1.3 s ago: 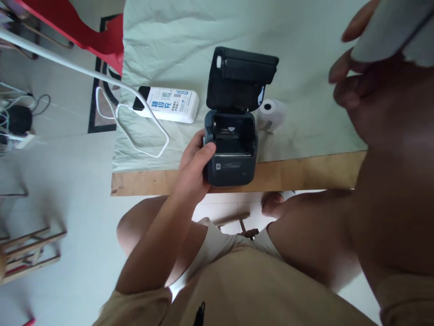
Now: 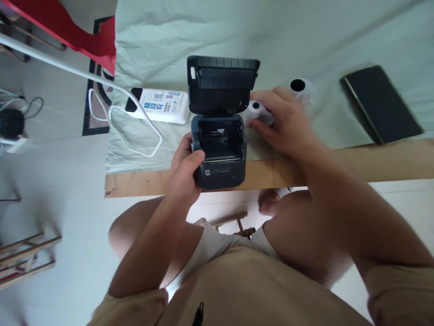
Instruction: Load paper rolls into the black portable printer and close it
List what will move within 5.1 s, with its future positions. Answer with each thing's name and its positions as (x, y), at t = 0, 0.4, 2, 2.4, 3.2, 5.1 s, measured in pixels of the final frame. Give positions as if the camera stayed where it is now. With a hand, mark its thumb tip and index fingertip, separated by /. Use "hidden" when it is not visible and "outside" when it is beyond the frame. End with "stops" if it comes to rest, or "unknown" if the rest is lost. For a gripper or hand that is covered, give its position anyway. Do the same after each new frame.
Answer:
white paper roll with narrow core: (255, 111) (291, 96) (222, 147) (226, 167) (222, 166) (290, 86)
left hand: (201, 149)/(203, 137) (201, 147)/(203, 139) (224, 164)/(199, 124) (224, 166)/(199, 125) (177, 131)/(206, 131) unknown
right hand: (250, 120)/(244, 100) (277, 117)/(278, 73) unknown

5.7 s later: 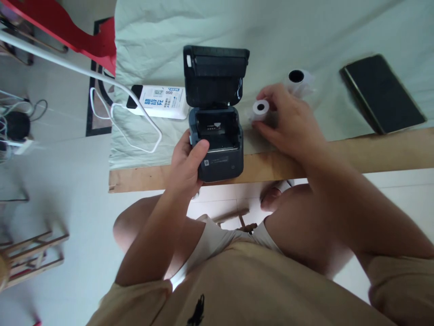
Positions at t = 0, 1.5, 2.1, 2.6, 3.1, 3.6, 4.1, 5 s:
white paper roll with wide core: (296, 81) (226, 129) (214, 131) (213, 140) (217, 153) (221, 164) (221, 160) (223, 149)
left hand: (208, 136)/(206, 131) (203, 139)/(203, 132) (200, 138)/(205, 132) (217, 151)/(193, 118) unknown
right hand: (255, 125)/(253, 106) (235, 139)/(228, 131) (226, 135)/(217, 141) (228, 149)/(224, 142) (249, 136)/(248, 107) (226, 147)/(221, 106) (226, 143)/(222, 103) (233, 144)/(238, 98)

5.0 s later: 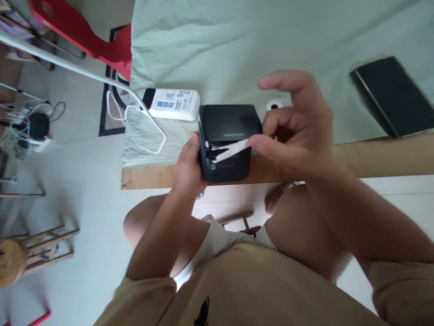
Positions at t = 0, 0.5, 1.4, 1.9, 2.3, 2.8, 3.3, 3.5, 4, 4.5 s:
white paper roll with wide core: (231, 149) (228, 146) (228, 138) (310, 87) (379, 62) (317, 91) (325, 86) stops
white paper roll with narrow core: (275, 108) (275, 108) (275, 108) (275, 108) (275, 108) (275, 108) (275, 108) (274, 111) (294, 127) (247, 108)
left hand: (194, 130)/(210, 139) (192, 127)/(209, 133) (192, 122)/(214, 133) (197, 123)/(210, 131) (197, 124)/(210, 130) (220, 141)/(213, 128) (221, 142)/(214, 128) (222, 141)/(213, 128) (221, 138)/(214, 129) (226, 143)/(217, 125)
right hand: (242, 144)/(249, 100) (241, 137)/(247, 104) (240, 133)/(228, 120) (316, 84)/(289, 73) (329, 86)/(352, 65) (302, 111)/(315, 71) (272, 122)/(273, 89) (264, 127)/(261, 100) (280, 150)/(273, 117) (253, 126)/(246, 114)

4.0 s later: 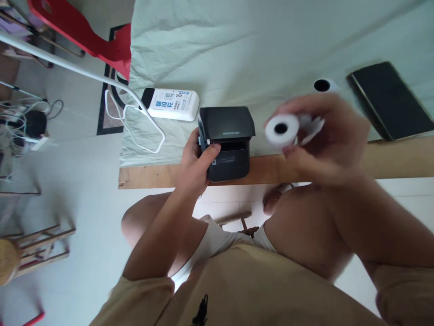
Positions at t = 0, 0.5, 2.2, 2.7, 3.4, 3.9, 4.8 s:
white paper roll with narrow core: (288, 129) (247, 112) (228, 147) (230, 166) (226, 160) (223, 163) (227, 161)
left hand: (220, 138)/(212, 129) (224, 143)/(216, 125) (229, 157)/(207, 120) (217, 142)/(219, 133) (187, 125)/(215, 133) (184, 128)/(206, 138) (189, 125)/(207, 137)
right hand: (277, 151)/(271, 118) (251, 127)/(244, 116) (263, 129)/(256, 81) (236, 148)/(231, 114) (247, 131)/(241, 107) (237, 154)/(233, 119) (242, 148)/(239, 129)

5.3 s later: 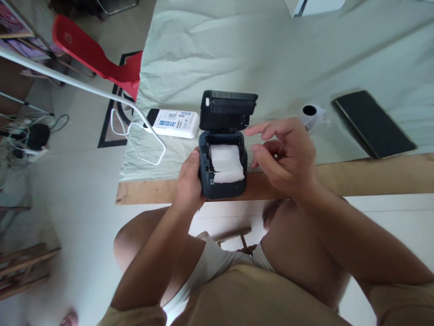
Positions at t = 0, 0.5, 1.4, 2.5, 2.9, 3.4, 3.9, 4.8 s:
white paper roll with wide core: (309, 116) (309, 116) (309, 116) (234, 150) (227, 153) (226, 162) (229, 164) (229, 181)
white paper roll with narrow core: (225, 158) (226, 158) (264, 135) hidden hidden (263, 136) stops
left hand: (196, 145)/(211, 148) (195, 146)/(209, 156) (201, 149)/(211, 152) (222, 164)/(218, 150) (221, 164)/(218, 151) (220, 166)/(214, 147) (226, 174)/(214, 143) (213, 161)/(216, 147)
right hand: (251, 147)/(255, 145) (235, 160)/(218, 149) (256, 146)/(259, 120) (236, 156)/(238, 155) (239, 153)/(235, 160) (227, 189)/(224, 182) (255, 151)/(258, 116) (232, 163)/(260, 167)

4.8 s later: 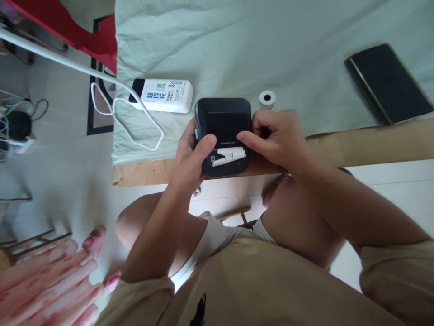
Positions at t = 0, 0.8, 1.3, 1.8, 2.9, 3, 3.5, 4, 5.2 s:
white paper roll with wide core: (229, 156) (223, 160) (225, 134) (225, 127) (316, 75) (316, 75) (309, 79) stops
white paper roll with narrow core: (267, 101) (267, 101) (267, 101) (267, 101) (267, 101) (267, 101) (267, 101) (268, 106) (229, 114)
left hand: (209, 131)/(212, 119) (182, 121)/(203, 126) (183, 119)/(206, 121) (199, 120)/(216, 123) (210, 126)/(215, 124) (209, 126)/(214, 124) (210, 127)/(213, 123) (207, 128)/(211, 123) (210, 126)/(214, 123)
right hand: (231, 135)/(261, 139) (234, 155)/(259, 137) (256, 109)/(267, 111) (240, 122)/(234, 115) (293, 94)/(305, 83) (294, 93)/(302, 77) (274, 110)/(269, 79) (269, 120)/(254, 92) (243, 117)/(233, 124)

